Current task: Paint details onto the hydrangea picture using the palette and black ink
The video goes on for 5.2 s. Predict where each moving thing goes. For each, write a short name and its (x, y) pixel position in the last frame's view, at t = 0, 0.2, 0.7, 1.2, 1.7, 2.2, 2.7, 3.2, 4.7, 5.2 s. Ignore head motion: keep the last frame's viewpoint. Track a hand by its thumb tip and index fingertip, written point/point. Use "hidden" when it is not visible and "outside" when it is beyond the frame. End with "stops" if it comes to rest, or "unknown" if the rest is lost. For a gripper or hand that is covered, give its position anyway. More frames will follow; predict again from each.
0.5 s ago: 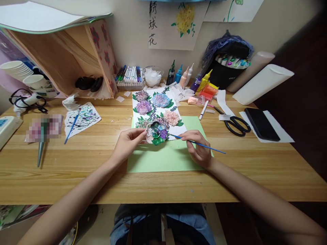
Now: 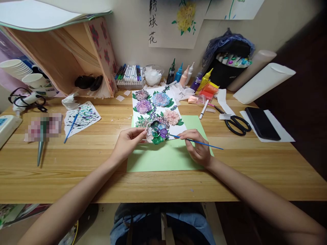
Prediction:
small flower-shaped paint palette: (157, 132) (157, 132) (151, 127) (150, 125) (151, 126) stops
thin blue paintbrush: (196, 142) (195, 142) (204, 132) (196, 137) (197, 138) (196, 137) (197, 138) (201, 139) (195, 132) (194, 131)
left hand: (148, 132)/(150, 129) (149, 132)/(150, 129) (143, 126)/(143, 125) (142, 126)/(142, 124) (143, 126)/(142, 124) (143, 126)/(143, 125) (143, 127)/(143, 125) (144, 127)/(144, 126) stops
right hand: (186, 141)/(181, 140) (185, 141)/(180, 140) (197, 132)/(192, 132) (188, 137)/(183, 137) (189, 138)/(184, 138) (188, 137)/(183, 137) (188, 137)/(183, 137) (191, 138)/(185, 137) (188, 133)/(181, 133) (187, 132)/(181, 132)

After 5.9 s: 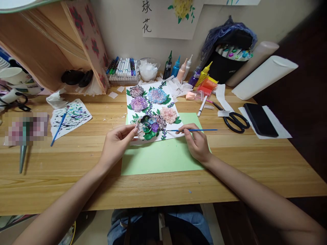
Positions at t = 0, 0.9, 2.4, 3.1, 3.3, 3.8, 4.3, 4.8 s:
small flower-shaped paint palette: (148, 127) (150, 130) (148, 127) (148, 127) (148, 127) (140, 122) (142, 124) (142, 124)
thin blue paintbrush: (192, 130) (193, 141) (194, 137) (195, 137) (197, 140) (195, 138) (181, 129) (197, 133)
left hand: (139, 129)/(139, 126) (141, 131)/(142, 128) (139, 130)/(140, 125) (139, 130)/(140, 126) (139, 129)/(139, 125) (131, 123)/(131, 121) (133, 126)/(134, 123) (134, 126)/(134, 123)
right hand: (185, 131)/(178, 132) (183, 140)/(175, 138) (185, 138)/(179, 139) (185, 139)/(180, 140) (186, 139)/(179, 140) (184, 136)/(176, 134) (172, 130)/(165, 127) (185, 130)/(179, 129)

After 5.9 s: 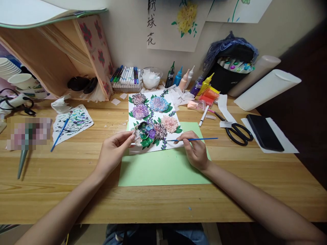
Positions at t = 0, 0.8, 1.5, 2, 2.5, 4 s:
small flower-shaped paint palette: (145, 134) (145, 134) (127, 121) (106, 114) (109, 119) (153, 87)
thin blue paintbrush: (192, 140) (196, 143) (204, 138) (205, 126) (203, 134) (189, 77)
left hand: (136, 137)/(136, 133) (137, 136)/(136, 133) (118, 124)/(117, 121) (97, 115)/(99, 116) (100, 117)/(102, 120) (144, 79)/(145, 86)
right hand: (184, 140)/(179, 142) (186, 143)/(181, 145) (200, 137)/(192, 138) (204, 124)/(196, 127) (195, 133)/(189, 129) (182, 75)/(175, 87)

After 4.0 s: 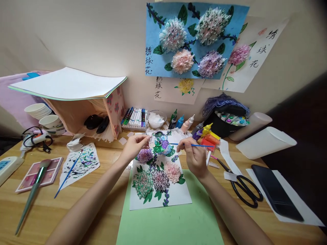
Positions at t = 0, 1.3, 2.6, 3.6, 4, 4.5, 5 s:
small flower-shaped paint palette: (159, 143) (150, 129) (150, 128) (153, 133) (127, 146) (110, 152) (113, 150)
thin blue paintbrush: (191, 145) (182, 136) (183, 136) (184, 138) (165, 148) (136, 160) (137, 156)
left hand: (153, 137)/(152, 139) (145, 124)/(145, 126) (146, 124)/(144, 126) (149, 128)/(148, 131) (120, 143)/(122, 143) (98, 152)/(105, 151) (101, 150)/(107, 150)
right hand: (185, 142)/(179, 149) (181, 134)/(176, 138) (182, 134)/(177, 138) (179, 136)/(174, 138) (160, 147)/(155, 147) (131, 161)/(126, 163) (132, 155)/(128, 159)

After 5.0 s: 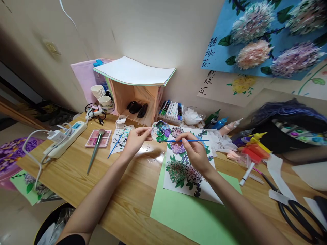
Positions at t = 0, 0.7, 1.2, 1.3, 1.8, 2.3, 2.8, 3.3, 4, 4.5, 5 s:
small flower-shaped paint palette: (161, 131) (184, 122) (196, 112) (195, 111) (193, 111) (193, 110) (193, 110) (193, 110) (194, 110) (199, 120) (199, 126)
thin blue paintbrush: (186, 141) (240, 135) (225, 137) (225, 138) (225, 138) (226, 139) (227, 139) (227, 138) (228, 138) (242, 136) (234, 136)
left hand: (154, 129)/(154, 130) (179, 117)/(176, 119) (193, 107)/(188, 110) (191, 107)/(186, 109) (189, 106)/(184, 108) (189, 106)/(184, 107) (188, 106)/(184, 107) (188, 106)/(184, 107) (189, 106)/(185, 108) (197, 115)/(192, 118) (194, 121)/(192, 123)
right hand: (182, 139)/(176, 142) (240, 132)/(232, 133) (228, 135)/(222, 137) (228, 135)/(221, 137) (228, 136)/(223, 137) (230, 137)/(224, 138) (231, 137)/(224, 138) (232, 137)/(225, 138) (234, 137)/(226, 138) (253, 135)/(239, 134) (242, 133)/(229, 134)

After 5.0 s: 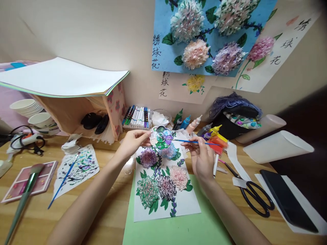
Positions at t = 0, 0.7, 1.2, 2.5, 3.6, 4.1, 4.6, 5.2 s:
small flower-shaped paint palette: (161, 137) (103, 170) (104, 168) (126, 161) (159, 130) stops
thin blue paintbrush: (194, 142) (135, 161) (137, 170) (163, 169) (194, 143) stops
left hand: (154, 133)/(154, 134) (91, 168)/(98, 167) (92, 167)/(99, 164) (116, 158)/(120, 156) (154, 126)/(151, 129) (155, 126)/(152, 129) (155, 126)/(152, 129) (157, 127)/(153, 130)
right hand: (200, 138)/(190, 140) (134, 156)/(128, 160) (132, 171)/(126, 171) (159, 169)/(151, 172) (195, 141)/(189, 142) (196, 141)/(189, 142) (194, 143)/(188, 143) (194, 143)/(188, 143)

